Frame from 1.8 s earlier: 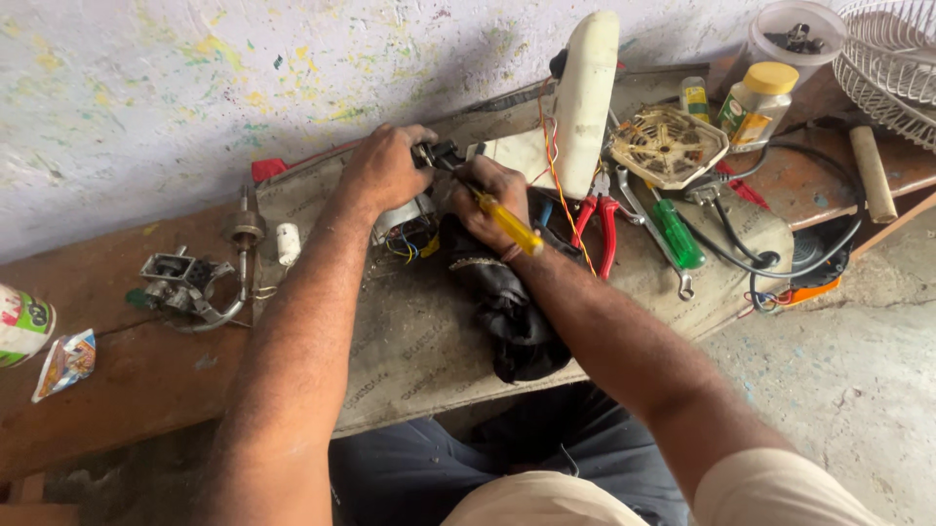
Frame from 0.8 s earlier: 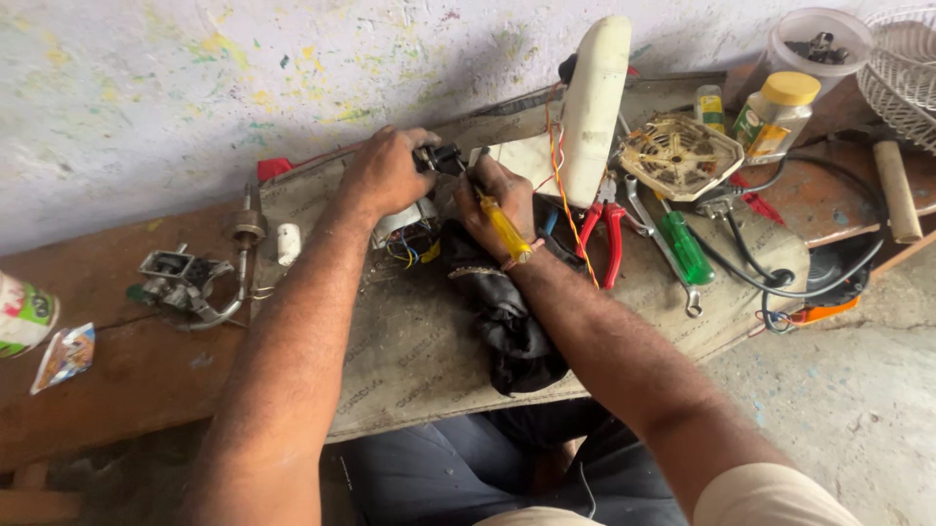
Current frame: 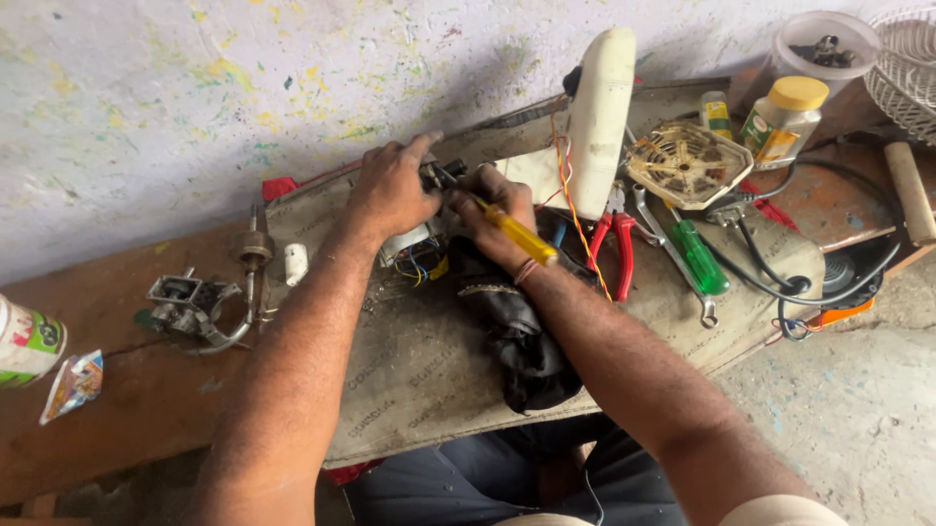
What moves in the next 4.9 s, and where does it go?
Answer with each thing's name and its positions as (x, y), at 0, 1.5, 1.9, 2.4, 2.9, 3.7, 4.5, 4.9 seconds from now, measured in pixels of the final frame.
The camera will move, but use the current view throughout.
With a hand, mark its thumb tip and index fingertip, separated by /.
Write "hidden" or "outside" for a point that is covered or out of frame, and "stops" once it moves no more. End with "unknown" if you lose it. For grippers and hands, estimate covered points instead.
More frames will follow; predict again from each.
yellow-handled screwdriver: (500, 221) (504, 214) (508, 214) (505, 225) (517, 212) (499, 222) (492, 224) (508, 222)
left hand: (440, 196)/(437, 132) (445, 192)/(427, 131) (441, 192)/(433, 145) (450, 195)/(433, 150) (448, 195)/(434, 152) (442, 195)/(433, 148) (439, 195)/(442, 161) (437, 194)/(441, 163)

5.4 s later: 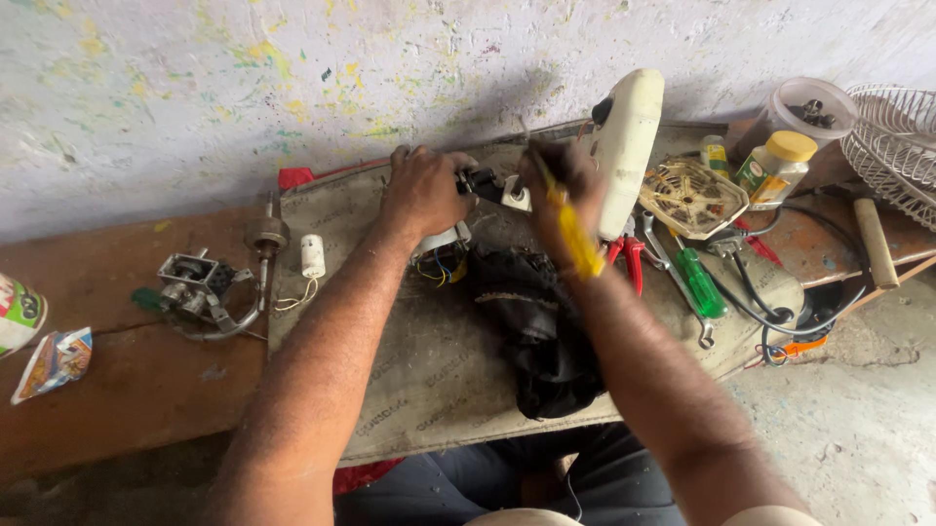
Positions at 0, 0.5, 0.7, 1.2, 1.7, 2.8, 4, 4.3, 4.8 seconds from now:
yellow-handled screwdriver: (560, 202) (578, 84) (564, 102) (574, 108) (582, 112) (578, 124) (582, 111) (572, 127) (592, 119)
right hand: (526, 165)/(530, 156) (528, 123)/(527, 122) (517, 138)/(519, 134) (522, 142)/(527, 141) (521, 148)/(525, 148) (522, 150)/(523, 150) (522, 147)/(524, 148) (520, 149)/(520, 150) (528, 147)/(529, 149)

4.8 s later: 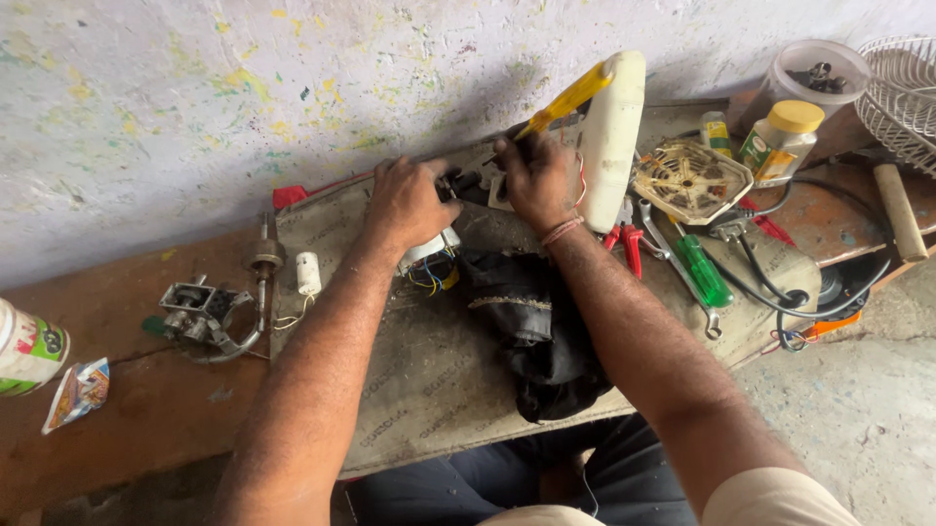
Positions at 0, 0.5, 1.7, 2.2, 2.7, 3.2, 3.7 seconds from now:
yellow-handled screwdriver: (543, 118) (535, 108) (636, 285) (655, 314) (654, 346) (654, 346) hidden
black cloth rag: (538, 332) (538, 332) (535, 377) (457, 411) (524, 399) (580, 382) (509, 356)
left hand: (455, 209)/(443, 168) (456, 208)/(447, 172) (421, 337)/(421, 324) (353, 298)/(369, 283) (405, 271)/(393, 252) (466, 319)/(462, 310) (429, 313)/(434, 290)
right hand: (499, 148)/(501, 149) (497, 144)/(498, 144) (637, 308)/(644, 282) (628, 309)/(635, 289) (571, 412)/(552, 413) (715, 296)/(651, 292) (626, 283)/(629, 268)

